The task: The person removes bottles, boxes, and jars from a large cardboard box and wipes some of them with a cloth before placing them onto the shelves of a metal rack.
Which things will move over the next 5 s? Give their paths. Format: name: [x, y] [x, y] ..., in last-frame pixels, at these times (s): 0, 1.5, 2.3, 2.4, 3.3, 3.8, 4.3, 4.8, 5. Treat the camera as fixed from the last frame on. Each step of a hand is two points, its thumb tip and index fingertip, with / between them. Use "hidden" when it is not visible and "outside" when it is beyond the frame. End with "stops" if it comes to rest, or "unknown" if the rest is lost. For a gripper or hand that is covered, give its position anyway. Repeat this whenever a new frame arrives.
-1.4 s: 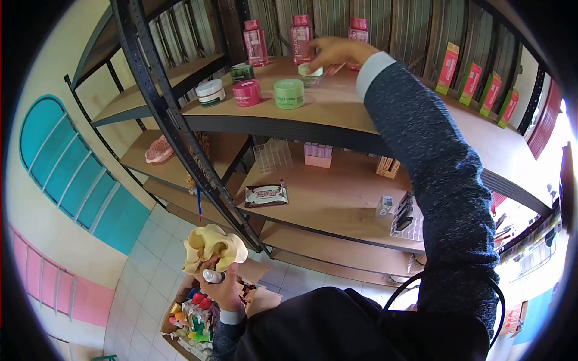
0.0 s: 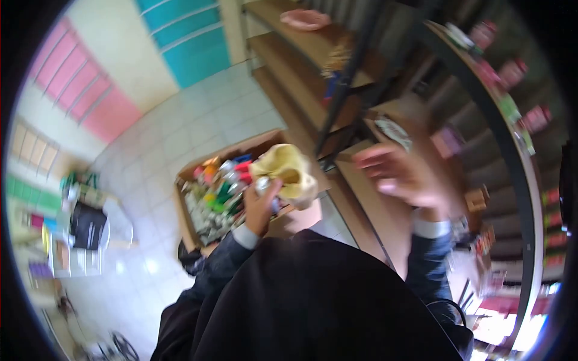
yellow cloth: [287, 171] [194, 219] [185, 231] [184, 232] [184, 223] [183, 218] [222, 175] [264, 187] [295, 184]
small dark bottle with white cap: [266, 191] [187, 226] [180, 237] [179, 239] [180, 232] [180, 228] [208, 197] [258, 197] [279, 198]
long white and grey carton: hidden hidden [206, 224] [206, 224] [207, 231] [173, 197] [199, 178] [278, 191] [319, 223]
left hand: [278, 181]/[278, 182] [188, 221]/[186, 212] [179, 229]/[176, 224] [177, 229]/[175, 226] unknown
right hand: [384, 190]/[367, 155] [198, 225]/[202, 211] [216, 177]/[213, 172] [218, 177]/[215, 173] [218, 231]/[220, 230] [186, 209]/[190, 202] [216, 197]/[218, 182] [283, 218]/[288, 200] [324, 246]/[328, 227]

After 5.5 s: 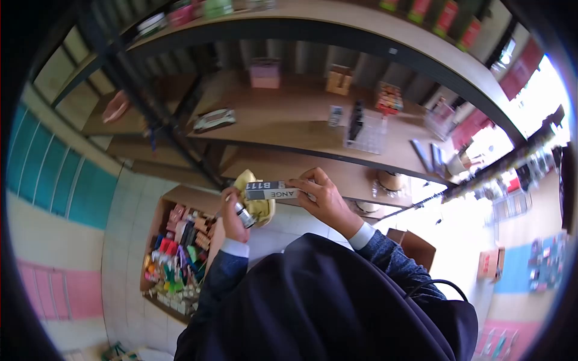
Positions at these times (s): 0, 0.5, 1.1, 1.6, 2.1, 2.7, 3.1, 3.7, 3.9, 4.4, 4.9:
yellow cloth: [255, 206] [259, 211] [251, 220] [253, 232] [253, 244] [265, 224] [268, 222] [268, 224] [267, 227] [259, 245] [256, 246]
small dark bottle with white cap: [244, 215] [243, 224] [239, 233] [247, 249] [247, 260] [258, 240] [262, 236] [261, 240] [260, 242] [255, 261] [252, 262]
long white and grey carton: [272, 190] [356, 175] [365, 150] [333, 82] [356, 87] [400, 104] [395, 123] [394, 123] [397, 93] [336, 83] [316, 113]
left hand: [231, 195]/[236, 192] [233, 203]/[242, 201] [225, 216]/[233, 211] [228, 236]/[235, 231] [230, 249]/[236, 245] [241, 225]/[249, 221] [247, 222]/[255, 216] [246, 225]/[254, 221] [243, 228]/[249, 223] [236, 253]/[242, 245] [233, 254]/[237, 247]
right hand: [300, 196]/[291, 181] [375, 169]/[379, 149] [367, 133]/[367, 119] [334, 80]/[333, 66] [358, 82]/[356, 72] [397, 99]/[395, 90] [398, 121]/[395, 111] [398, 121]/[395, 109] [398, 91]/[398, 79] [337, 79]/[332, 66] [319, 108]/[313, 98]

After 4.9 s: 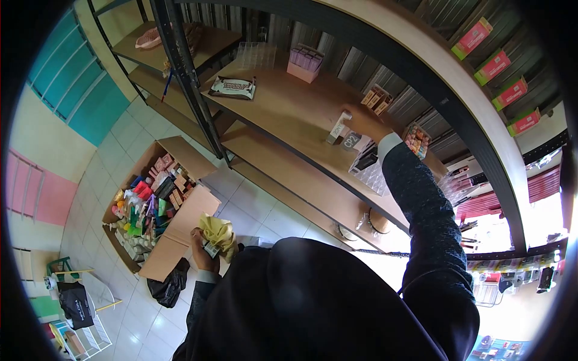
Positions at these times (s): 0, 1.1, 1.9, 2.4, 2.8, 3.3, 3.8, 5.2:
long white and grey carton: [339, 128] [315, 117] [361, 113] [357, 136] stops
small grey CP2 box: [351, 141] [323, 127] [324, 122] [324, 122] [324, 122] [324, 122] [327, 125] [344, 132]
right hand: [344, 124]/[343, 111] [323, 119]/[322, 105] [366, 108]/[365, 99] [364, 132]/[363, 123] [364, 134]/[365, 123] [360, 119]/[363, 105] [334, 128]/[328, 116] [352, 118]/[348, 98]

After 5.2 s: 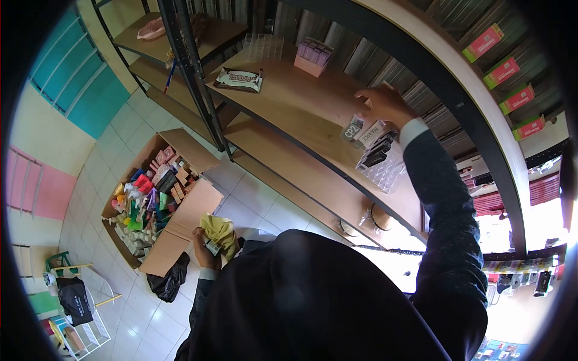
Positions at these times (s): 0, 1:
yellow cloth: [219, 234] [143, 217]
small dark bottle with white cap: [211, 246] [135, 230]
left hand: [196, 231]/[203, 227] [124, 218]/[130, 212]
right hand: [363, 115]/[359, 95] [145, 211]/[147, 200]

